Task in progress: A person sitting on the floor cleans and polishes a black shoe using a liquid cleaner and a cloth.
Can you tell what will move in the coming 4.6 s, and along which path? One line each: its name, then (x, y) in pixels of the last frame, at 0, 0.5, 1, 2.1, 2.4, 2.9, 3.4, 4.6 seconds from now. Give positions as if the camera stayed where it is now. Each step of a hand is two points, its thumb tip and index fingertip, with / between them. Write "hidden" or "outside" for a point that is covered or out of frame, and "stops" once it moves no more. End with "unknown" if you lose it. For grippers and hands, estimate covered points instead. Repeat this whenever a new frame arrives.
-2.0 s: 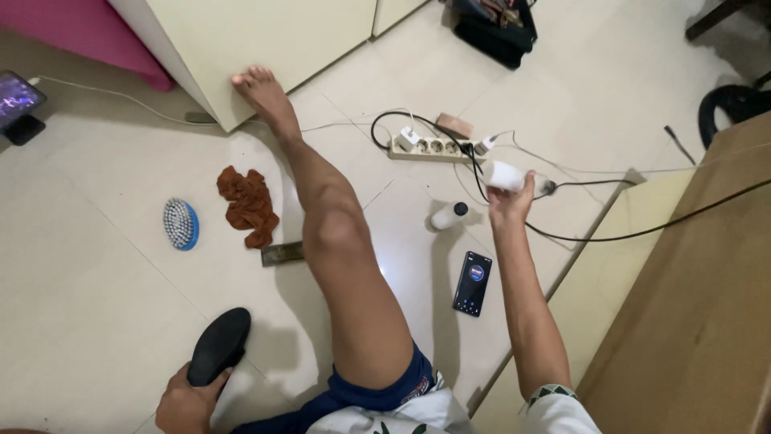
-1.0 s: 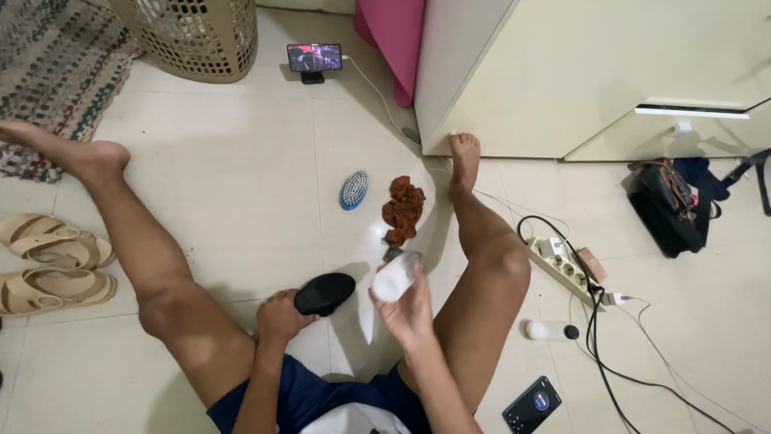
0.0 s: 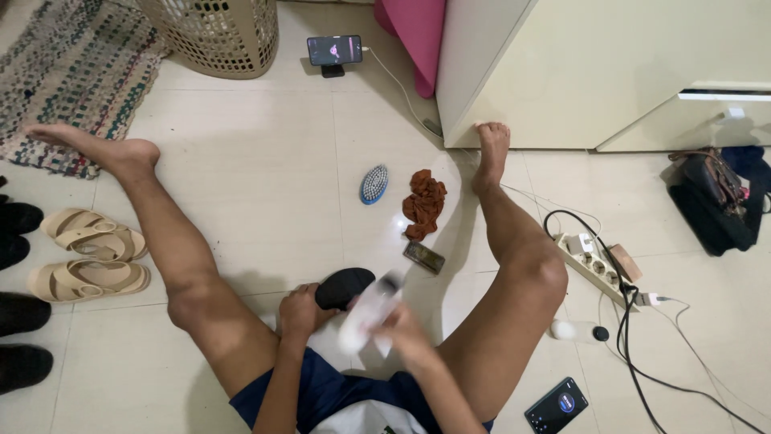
white bottle with black cap: (369, 313) (359, 325) (361, 314) (396, 285) (341, 355) (353, 317) (352, 322) (349, 329)
right hand: (370, 334)/(367, 306) (366, 342)/(354, 316) (368, 336)/(354, 307) (401, 281)/(386, 273) (335, 372)/(328, 335) (351, 335)/(349, 305) (338, 339)/(346, 298) (346, 331)/(354, 304)

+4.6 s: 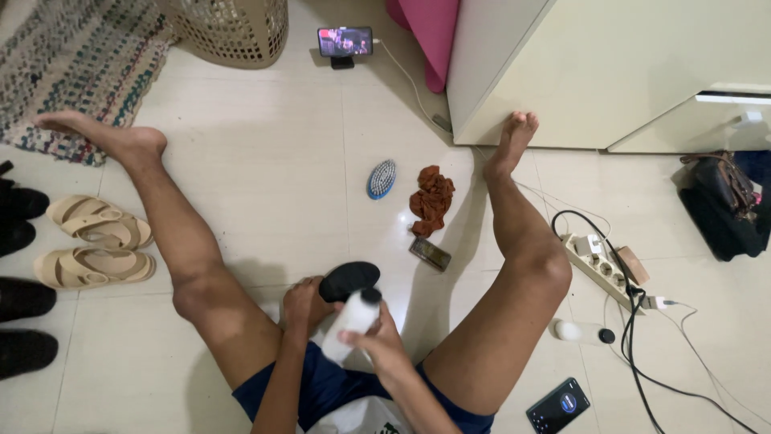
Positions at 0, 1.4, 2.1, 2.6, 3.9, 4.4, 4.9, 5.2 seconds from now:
right hand: (349, 328)/(357, 300) (355, 319)/(363, 305) (374, 303)/(347, 306) (345, 337)/(344, 311) (358, 323)/(351, 313) (349, 335)/(347, 310) (366, 320)/(353, 311) (355, 327)/(345, 316)

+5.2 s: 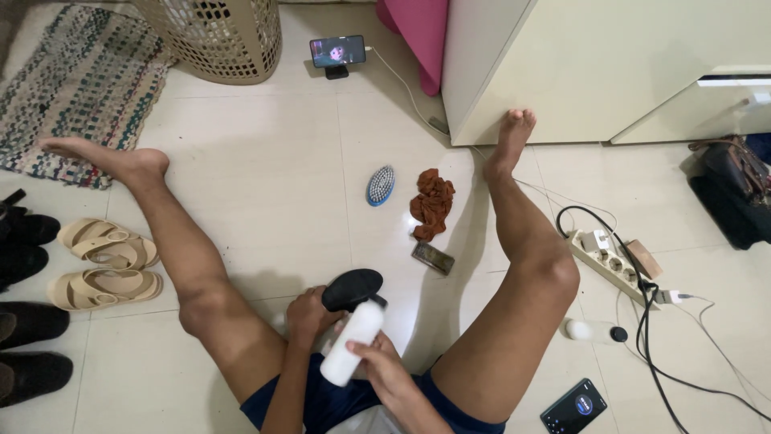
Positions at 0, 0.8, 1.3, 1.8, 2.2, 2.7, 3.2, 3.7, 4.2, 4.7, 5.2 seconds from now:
white bottle with black cap: (353, 342) (359, 348) (354, 346) (355, 350) (345, 351) (361, 355) (343, 354) (361, 358) (355, 350) (353, 340) (349, 345)
right hand: (358, 336)/(349, 326) (369, 324)/(352, 319) (361, 339)/(348, 325) (360, 340)/(350, 323) (370, 323)/(340, 327) (358, 337)/(344, 327) (365, 335)/(352, 329) (367, 338)/(357, 332) (366, 336)/(352, 329) (359, 340)/(351, 327) (342, 361)/(368, 319)

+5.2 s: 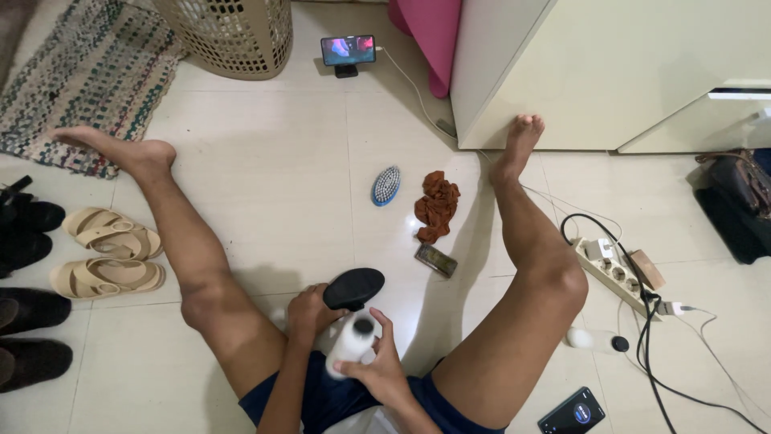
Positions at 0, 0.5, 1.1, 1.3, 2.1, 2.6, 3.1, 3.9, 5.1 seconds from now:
white bottle with black cap: (352, 344) (349, 351) (363, 348) (371, 342) (360, 346) (360, 346) (367, 347) (374, 328) (365, 342)
right hand: (345, 359)/(371, 318) (347, 363)/(359, 323) (368, 340)/(355, 327) (371, 333)/(350, 324) (382, 321)/(355, 320) (380, 325)/(356, 324) (375, 330)/(359, 329) (361, 354)/(363, 322) (353, 362)/(358, 328)

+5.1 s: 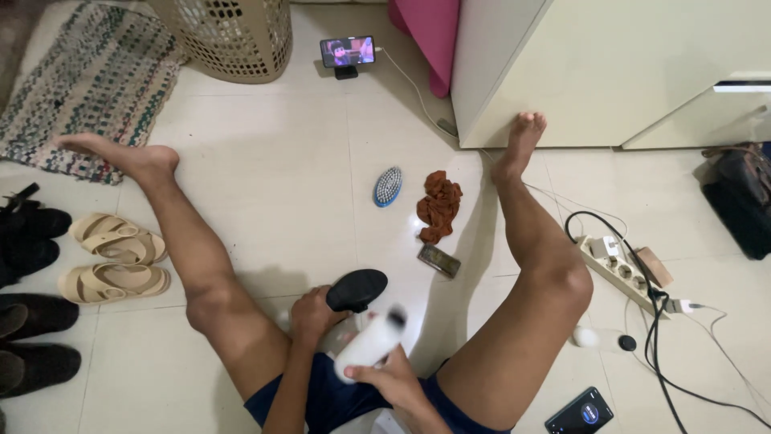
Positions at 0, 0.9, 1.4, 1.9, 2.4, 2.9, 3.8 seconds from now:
white bottle with black cap: (370, 345) (356, 355) (391, 335) (384, 354) (384, 341) (377, 336) (370, 343)
right hand: (358, 365)/(363, 330) (344, 388)/(354, 333) (367, 350)/(398, 306) (380, 336)/(384, 313) (398, 321)/(393, 306) (388, 328)/(390, 305) (381, 330)/(365, 320)

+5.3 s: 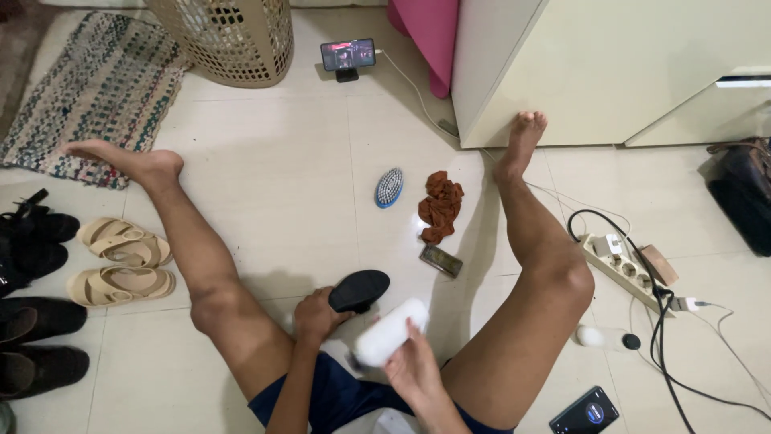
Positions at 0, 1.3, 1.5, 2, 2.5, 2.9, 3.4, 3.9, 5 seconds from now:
white bottle with black cap: (389, 334) (391, 328) (393, 328) (388, 329) (388, 334) (390, 330) (407, 334) (383, 329) (380, 351)
right hand: (405, 323)/(389, 316) (398, 322)/(383, 320) (381, 345)/(401, 306) (393, 335)/(386, 321) (403, 325)/(379, 318) (403, 327)/(382, 315) (413, 317)/(376, 318) (385, 343)/(382, 314) (380, 369)/(384, 330)

